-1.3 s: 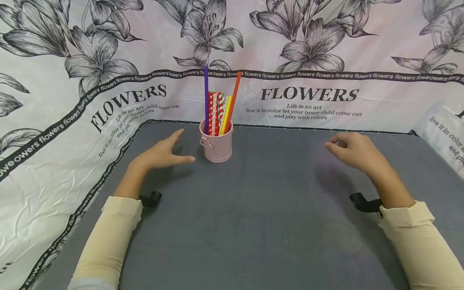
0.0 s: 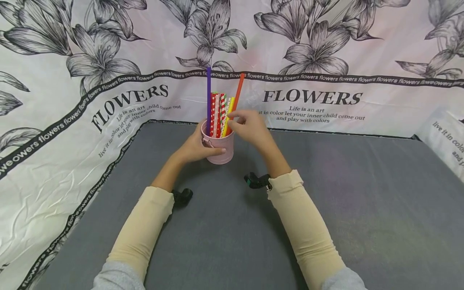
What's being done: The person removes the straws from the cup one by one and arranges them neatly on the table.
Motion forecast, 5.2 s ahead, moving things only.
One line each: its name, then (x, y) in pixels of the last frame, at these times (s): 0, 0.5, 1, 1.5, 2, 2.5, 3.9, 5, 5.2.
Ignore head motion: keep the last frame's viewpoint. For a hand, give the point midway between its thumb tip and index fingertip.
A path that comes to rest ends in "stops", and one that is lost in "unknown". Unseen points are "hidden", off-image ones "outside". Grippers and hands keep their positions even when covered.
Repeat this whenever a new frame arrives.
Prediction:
yellow straw: (228, 116) (226, 114) (216, 114) (211, 113) (210, 114) (211, 113) (251, 83) (257, 126) (257, 131)
right hand: (232, 120) (230, 119) (223, 121) (216, 123) (217, 131) (220, 130) (252, 90) (261, 121) (261, 126)

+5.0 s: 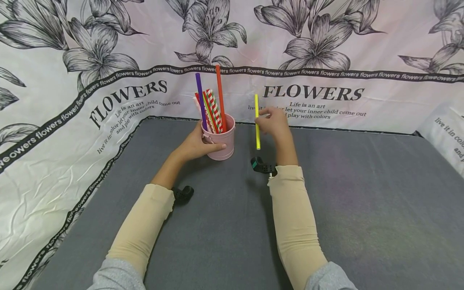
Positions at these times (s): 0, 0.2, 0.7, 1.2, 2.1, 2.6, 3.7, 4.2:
yellow straw: (257, 122) (257, 127) (254, 136) (253, 144) (254, 145) (255, 140) stops
right hand: (262, 117) (261, 122) (259, 132) (257, 141) (259, 140) (258, 131) (211, 120) (212, 122)

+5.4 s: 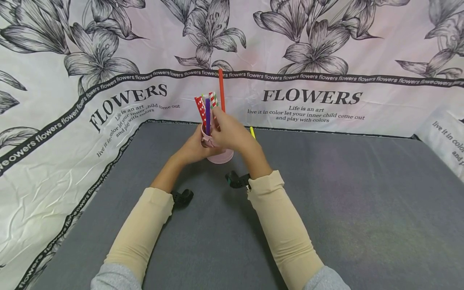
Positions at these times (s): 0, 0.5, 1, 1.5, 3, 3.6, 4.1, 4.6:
yellow straw: (252, 132) (252, 132) (252, 132) (252, 132) (252, 132) (252, 132) (252, 132) (257, 150)
pale pink patterned straw: (213, 106) (221, 107) (224, 100) (232, 96) (274, 137) (271, 148) (270, 150) (267, 144)
right hand: (216, 125) (222, 116) (224, 102) (231, 94) (276, 129) (272, 140) (271, 142) (262, 153)

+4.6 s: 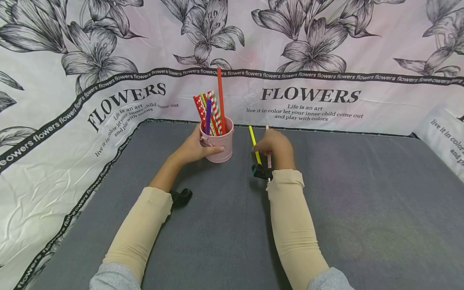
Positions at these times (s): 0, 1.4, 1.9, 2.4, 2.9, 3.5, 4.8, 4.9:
red polka-dot straw: (200, 111) (200, 111) (200, 111) (200, 111) (200, 111) (197, 112) (215, 108) (219, 106)
right hand: (261, 152) (259, 151) (256, 135) (229, 118) (210, 124) (210, 125) (216, 116) (219, 112)

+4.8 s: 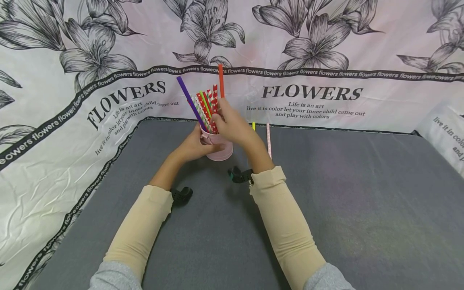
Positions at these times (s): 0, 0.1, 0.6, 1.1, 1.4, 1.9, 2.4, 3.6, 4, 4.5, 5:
red polka-dot straw: (215, 106) (219, 104) (224, 103) (235, 89) (245, 89) (264, 96) (282, 112) (286, 138) (287, 144) stops
right hand: (217, 114) (219, 110) (225, 107) (235, 90) (244, 88) (265, 91) (284, 106) (290, 133) (289, 136) (288, 139) (287, 141)

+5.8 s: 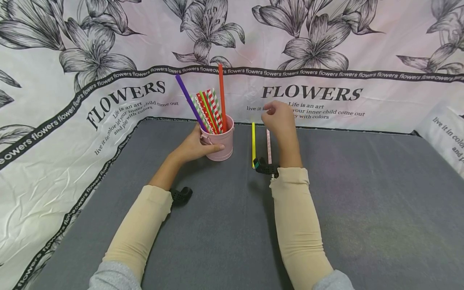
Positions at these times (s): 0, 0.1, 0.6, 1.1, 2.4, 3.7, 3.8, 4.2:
red and white striped straw: (215, 110) (215, 110) (211, 102) (203, 104) (203, 101) (223, 105) (224, 108) (239, 117)
right hand: (267, 113) (259, 111) (219, 115) (210, 124) (213, 119) (223, 94) (225, 97) (239, 106)

